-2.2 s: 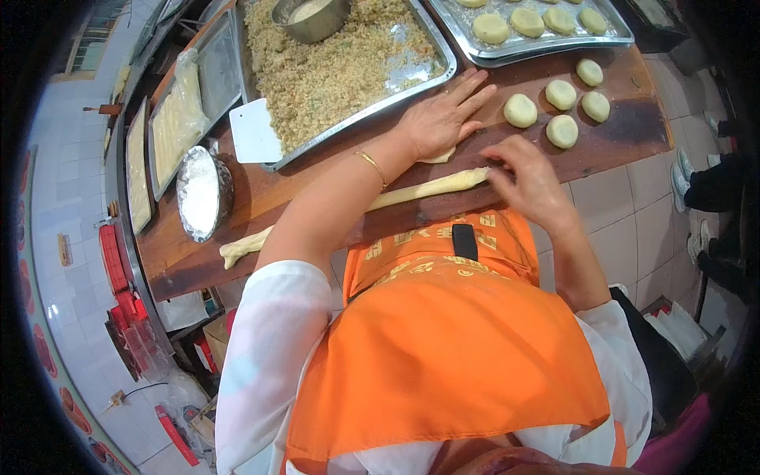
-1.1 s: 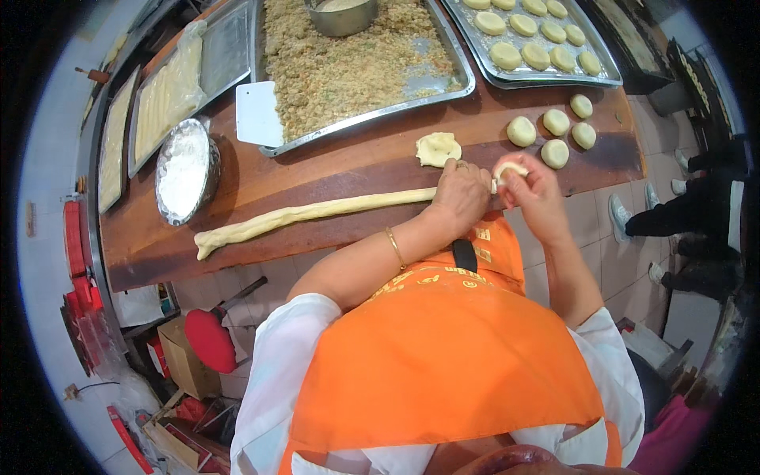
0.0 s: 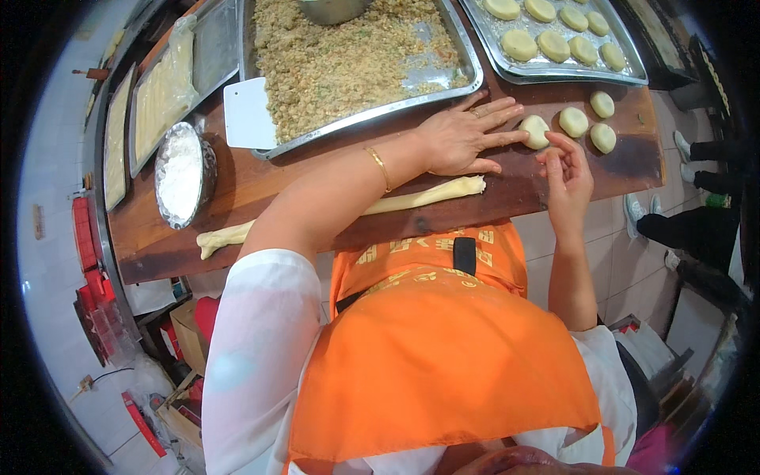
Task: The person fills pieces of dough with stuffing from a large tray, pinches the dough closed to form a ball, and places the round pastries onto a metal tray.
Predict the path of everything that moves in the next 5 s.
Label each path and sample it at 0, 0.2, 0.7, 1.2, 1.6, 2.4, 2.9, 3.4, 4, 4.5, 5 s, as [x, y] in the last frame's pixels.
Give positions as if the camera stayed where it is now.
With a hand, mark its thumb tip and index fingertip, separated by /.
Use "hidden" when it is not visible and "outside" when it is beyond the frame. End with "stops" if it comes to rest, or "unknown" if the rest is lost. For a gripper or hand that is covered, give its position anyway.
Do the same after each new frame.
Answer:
round dough pastry: [449, 160] [446, 163] [416, 160] [382, 158] [317, 151] [347, 141] [333, 132] [332, 88] [345, 74] [315, 66] [320, 63]
left hand: [499, 168]/[529, 136] [502, 158]/[533, 126] [474, 159]/[479, 126] [371, 147]/[369, 145] [295, 134]/[315, 116] [333, 118]/[345, 110] [318, 109]/[332, 102] [317, 70]/[332, 64] [325, 52]/[341, 46] [312, 55]/[323, 48] [304, 46]/[323, 35]
right hand: [550, 152]/[547, 135] [548, 144]/[546, 124] [442, 75]/[435, 69] [346, 80]/[366, 54] [361, 37]/[372, 44] [361, 19]/[367, 42] [402, 0]/[373, 9] [361, 20]/[355, 25] [343, 69]/[341, 53] [326, 74]/[325, 59] [321, 50]/[324, 29]

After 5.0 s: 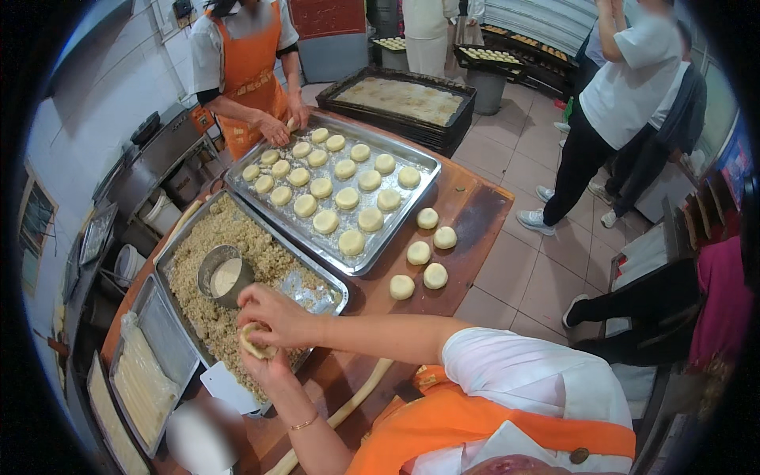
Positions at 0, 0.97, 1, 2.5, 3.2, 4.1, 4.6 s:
round dough pastry: [255, 340] [256, 338] [257, 338] [279, 323] [283, 337] [294, 339] [287, 347]
left hand: [236, 329]/[243, 316] [235, 329]/[240, 316] [234, 328]/[240, 315] [257, 328]/[270, 310] [263, 341]/[282, 322] [268, 343]/[290, 322] [278, 352]/[293, 330]
right hand: [252, 333]/[245, 319] [256, 341]/[235, 320] [257, 342]/[236, 322] [265, 337]/[252, 319] [261, 351]/[246, 332] [266, 326]/[263, 346] [268, 326]/[255, 345]

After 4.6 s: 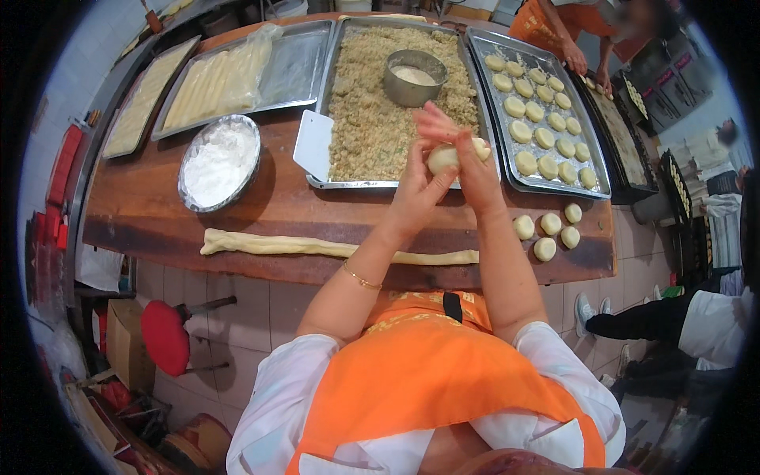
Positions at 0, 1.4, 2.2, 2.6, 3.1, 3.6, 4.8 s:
round dough pastry: [445, 160] [451, 169] [428, 166] [428, 170] [454, 195] [416, 232] [404, 230]
small dough scrap: hidden hidden [455, 158] [455, 166] [483, 195] [457, 235] [454, 233]
left hand: [437, 154]/[452, 157] [445, 162]/[455, 152] [414, 151]/[434, 153] [411, 149]/[437, 153] [464, 196]/[474, 185] [423, 238]/[427, 221] [417, 190]/[413, 154]
right hand: [467, 129]/[419, 131] [478, 134]/[425, 144] [449, 161]/[453, 157] [452, 168]/[456, 161] [479, 199]/[484, 192] [456, 233]/[450, 216] [507, 224]/[503, 213]

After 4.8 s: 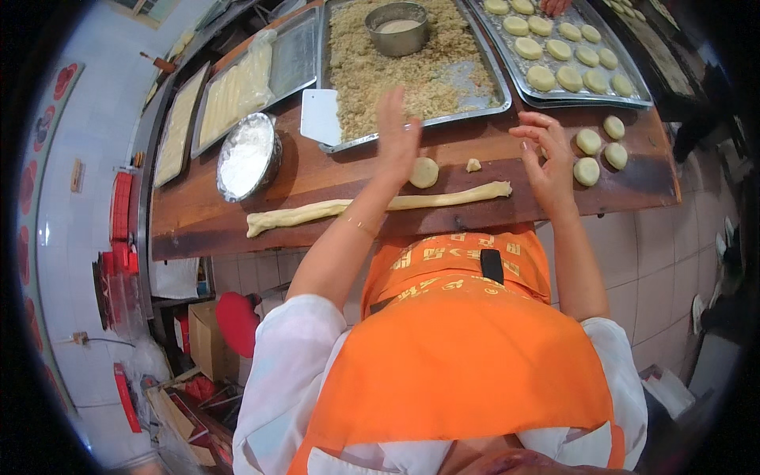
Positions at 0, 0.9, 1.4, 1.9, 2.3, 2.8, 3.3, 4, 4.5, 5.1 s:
long dough rope: [387, 203] [387, 203] [386, 226] [379, 211] [367, 206] [362, 204] [355, 205] [353, 204] [351, 207] [339, 206]
round dough pastry: [423, 172] [588, 153] [591, 174] stops
pale dough wrapper: hidden hidden hidden hidden [493, 186] [510, 175] [484, 164] [481, 168] [477, 164] [482, 168]
small dough scrap: [473, 165] [473, 165] [473, 165] [473, 165] [473, 165] [473, 165] [457, 162] hidden hidden hidden
left hand: [427, 128]/[411, 95] [516, 134]/[532, 140] [444, 206]/[446, 174] [471, 208]/[468, 193] [474, 197]/[475, 188] [474, 201]/[474, 199] [459, 162]/[458, 151] [450, 186]/[448, 170] [438, 201]/[439, 193] [441, 204]/[452, 175]
right hand: [526, 143]/[516, 131] [581, 158]/[599, 130] [646, 145]/[655, 137] [492, 201]/[489, 181] [489, 192]/[489, 177] [510, 172]/[501, 178] [485, 166]/[488, 159] [491, 161]/[489, 150] [445, 194]/[445, 180] [492, 166]/[486, 152]

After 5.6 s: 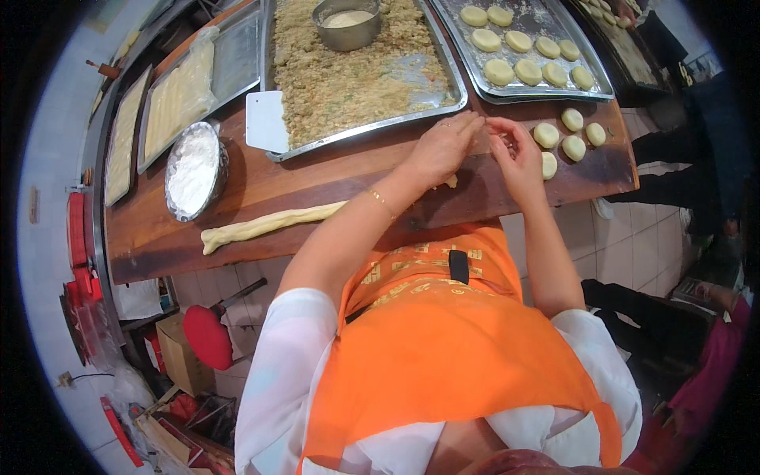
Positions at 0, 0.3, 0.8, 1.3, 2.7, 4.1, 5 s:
pale dough wrapper: [446, 177] [445, 185] [443, 183] [442, 181] [361, 174] [340, 124] [334, 107]
left hand: [469, 146]/[479, 119] [488, 161]/[499, 126] [486, 163]/[490, 126] [431, 176]/[430, 168] [356, 161]/[362, 149] [332, 108]/[342, 102] [305, 98]/[326, 85]
right hand: [489, 142]/[489, 122] [515, 168]/[517, 148] [499, 170]/[496, 155] [408, 110]/[415, 87] [357, 77]/[363, 90] [363, 68]/[363, 72] [335, 107]/[332, 96]

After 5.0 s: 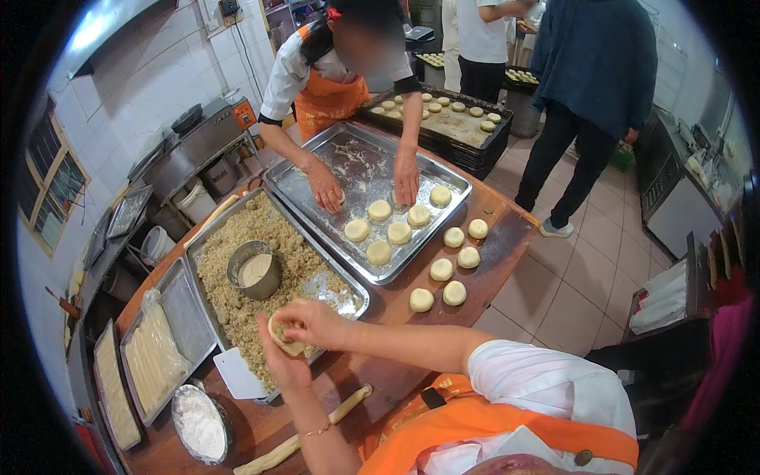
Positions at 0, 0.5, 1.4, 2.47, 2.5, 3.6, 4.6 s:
pale dough wrapper: [286, 334] [284, 341] [282, 330] [307, 326] [306, 326] [320, 321] [327, 314]
left hand: [261, 334]/[272, 318] [259, 333]/[273, 330] [261, 323]/[269, 318] [284, 316]/[292, 306] [284, 316]/[293, 306] [291, 330]/[312, 310] [303, 325]/[314, 311]
right hand: [287, 335]/[280, 327] [287, 345]/[281, 338] [279, 333]/[265, 315] [302, 337]/[278, 314] [303, 338]/[278, 316] [298, 332]/[280, 292] [312, 294]/[298, 301]

